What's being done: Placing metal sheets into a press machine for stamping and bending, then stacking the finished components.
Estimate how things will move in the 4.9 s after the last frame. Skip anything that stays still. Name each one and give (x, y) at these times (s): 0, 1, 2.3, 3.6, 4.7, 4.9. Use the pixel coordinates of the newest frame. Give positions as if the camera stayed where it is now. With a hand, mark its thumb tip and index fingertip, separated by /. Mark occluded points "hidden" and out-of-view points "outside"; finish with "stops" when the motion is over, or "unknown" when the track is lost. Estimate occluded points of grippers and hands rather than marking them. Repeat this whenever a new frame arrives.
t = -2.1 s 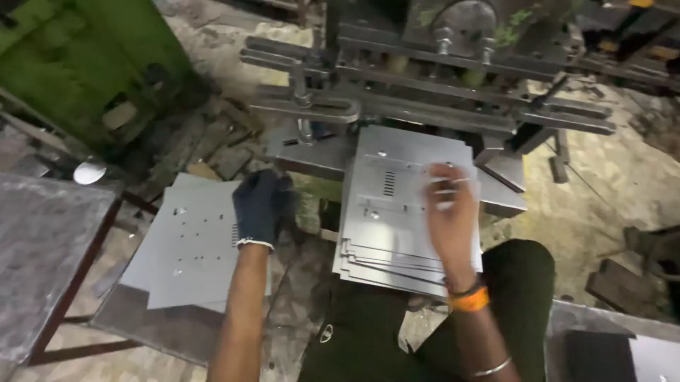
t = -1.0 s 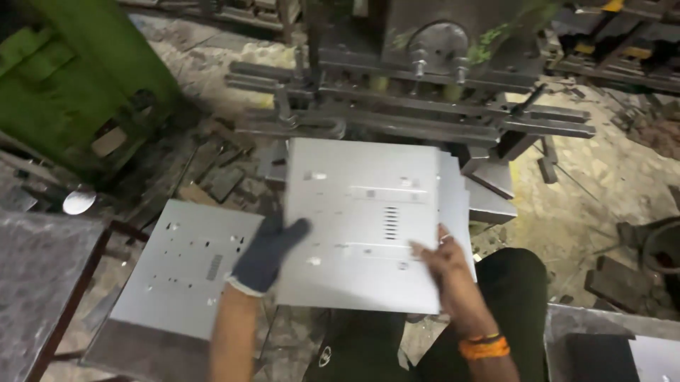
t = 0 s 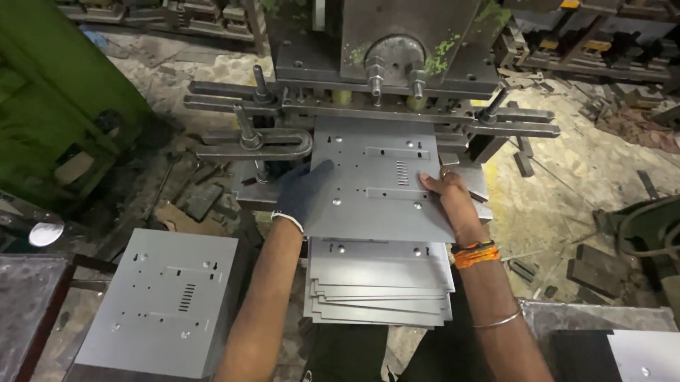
perforated grey metal sheet: (377, 180) (364, 279) (372, 186) (378, 275) stops
perforated grey metal sheet: (159, 300) (159, 300) (159, 300) (147, 312) (282, 261) (354, 243)
left hand: (328, 166)/(330, 163) (316, 228)/(332, 221) (311, 178)/(316, 183) (114, 300)/(80, 325) (221, 294)/(229, 276) (293, 271)/(300, 257)
right hand: (423, 174)/(433, 186) (350, 232)/(341, 185) (419, 182)/(420, 185) (192, 353)/(199, 322) (334, 309)/(339, 275) (410, 266)/(408, 256)

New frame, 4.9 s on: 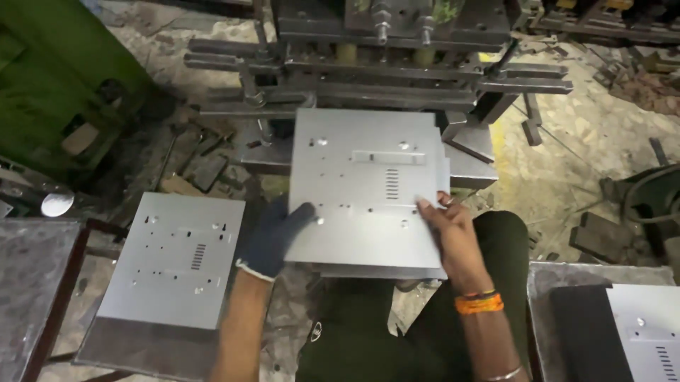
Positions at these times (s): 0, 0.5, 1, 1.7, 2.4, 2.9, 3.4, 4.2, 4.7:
perforated grey metal sheet: (367, 189) (397, 137) (389, 133) (389, 138) (401, 182) (395, 136) (386, 135) (378, 184) (378, 184)
left hand: (310, 209)/(316, 199) (347, 148)/(349, 148) (333, 140)/(334, 139) (335, 144)/(343, 139) (362, 189)/(370, 170) (349, 128)/(355, 124) (328, 120)/(328, 118) (174, 211)/(175, 215) (136, 248)/(119, 277)
right hand: (422, 203)/(420, 196) (449, 145)/(442, 145) (438, 139)/(430, 138) (423, 143)/(439, 136) (407, 172)/(437, 130) (444, 135)/(441, 129) (432, 134)/(434, 130) (325, 198)/(322, 174) (197, 314)/(200, 290)

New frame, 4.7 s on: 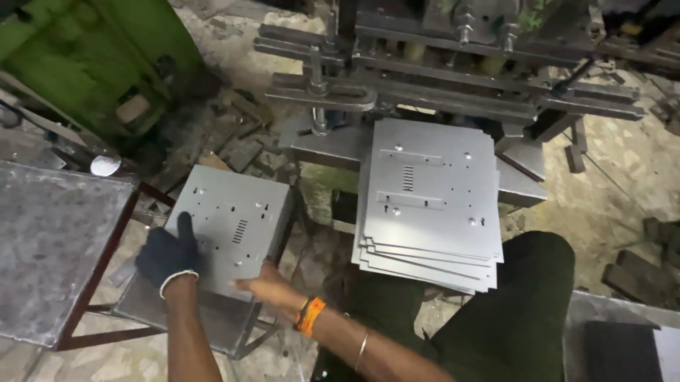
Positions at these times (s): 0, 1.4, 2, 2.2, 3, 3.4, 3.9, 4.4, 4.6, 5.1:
perforated grey metal sheet: (221, 228) (232, 220) (266, 210) (351, 196) (445, 140) (451, 135) (451, 139) (449, 217) (475, 186) (459, 130)
left hand: (184, 213)/(164, 238) (213, 219)/(163, 230) (223, 221)/(203, 228) (292, 220)/(289, 191) (385, 131)/(389, 128) (385, 129)/(385, 127) (383, 132)/(385, 125) (402, 178)/(412, 167) (414, 198)/(423, 184) (396, 129)/(400, 129)
right hand: (232, 285)/(236, 263) (238, 261)/(245, 242) (304, 236)/(294, 227) (401, 234)/(392, 215) (493, 145)/(494, 143) (494, 144)/(491, 137) (490, 140)/(494, 137) (435, 175)/(445, 126) (433, 183)/(461, 124) (498, 136)/(497, 132)

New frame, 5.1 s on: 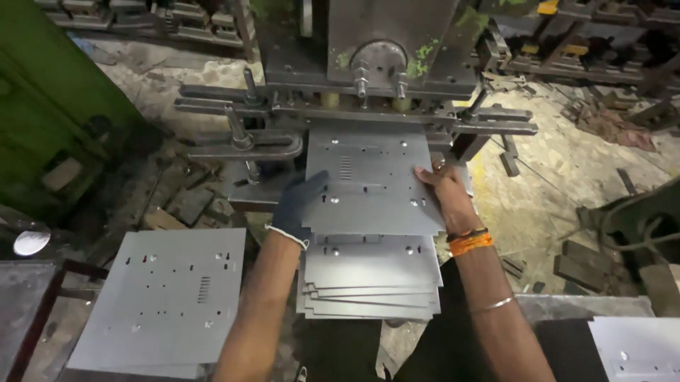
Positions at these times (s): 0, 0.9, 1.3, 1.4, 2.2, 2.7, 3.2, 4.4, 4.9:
perforated grey metal sheet: (371, 175) (344, 180) (339, 222) (349, 255) stops
perforated grey metal sheet: (172, 294) (172, 294) (172, 297) (172, 299) (172, 297) (341, 236) (366, 179) (359, 272) (373, 185)
left hand: (324, 174)/(329, 173) (238, 215)/(241, 216) (121, 271)/(75, 281) (106, 277)/(80, 292) (116, 314)/(99, 311) (284, 246)/(291, 228) (314, 172)/(320, 172) (318, 231)/(322, 223) (327, 189)/(334, 184)
right hand: (417, 168)/(418, 163) (408, 169)/(406, 162) (415, 205)/(418, 188) (420, 207)/(432, 185) (215, 335)/(214, 329) (388, 235)/(390, 216) (409, 172)/(408, 171) (352, 225)/(347, 170) (416, 182)/(417, 171)

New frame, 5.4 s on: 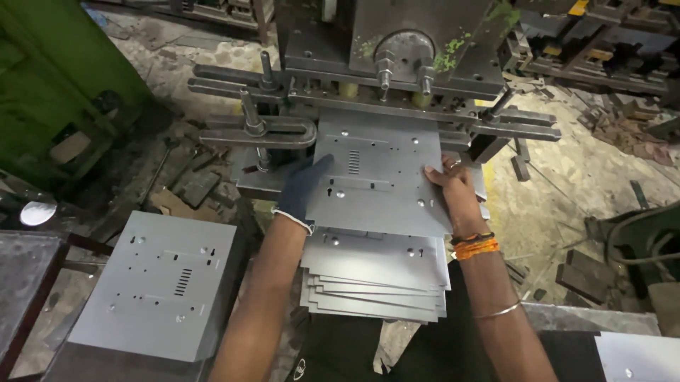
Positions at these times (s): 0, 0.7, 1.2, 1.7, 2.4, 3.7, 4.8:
perforated grey metal sheet: (379, 172) (374, 187) (368, 221) stops
perforated grey metal sheet: (155, 282) (155, 282) (155, 282) (147, 284) (172, 266) (380, 176) (380, 217)
left hand: (330, 158)/(334, 159) (315, 177)/(308, 172) (128, 242)/(105, 248) (103, 285)/(71, 305) (117, 297)/(117, 305) (326, 175)/(330, 178) (307, 194)/(346, 189)
right hand: (427, 170)/(424, 160) (430, 181)/(437, 170) (233, 288)/(228, 261) (165, 348)/(163, 331) (212, 318)/(208, 304) (439, 185)/(437, 175) (423, 214)/(433, 198)

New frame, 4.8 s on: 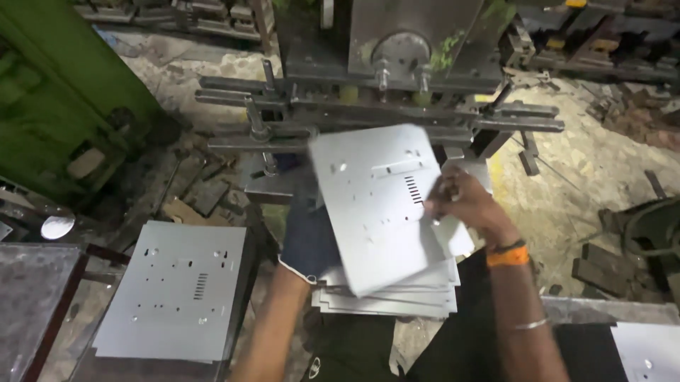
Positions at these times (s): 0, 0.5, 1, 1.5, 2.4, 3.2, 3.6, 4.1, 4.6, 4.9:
perforated grey metal sheet: (382, 205) (402, 216) (388, 166) (380, 167) (378, 206) stops
perforated grey metal sheet: (173, 289) (173, 289) (173, 289) (173, 289) (173, 289) (167, 284) (173, 281) (167, 282) (164, 281) (301, 237)
left hand: (310, 181)/(348, 176) (365, 228)/(377, 209) (340, 160)/(345, 157) (323, 157)/(323, 153) (134, 257)/(123, 255) (119, 285)/(103, 310) (99, 282)/(93, 315) (80, 282)/(68, 313) (88, 277)/(114, 300) (241, 257)/(247, 239)
right hand: (425, 200)/(434, 185) (394, 214)/(423, 154) (434, 172)/(432, 163) (426, 171)/(425, 161) (273, 261)/(267, 246) (216, 325)/(213, 322) (228, 321)/(232, 318) (225, 325)/(232, 321) (219, 329)/(225, 317) (358, 250)/(359, 240)

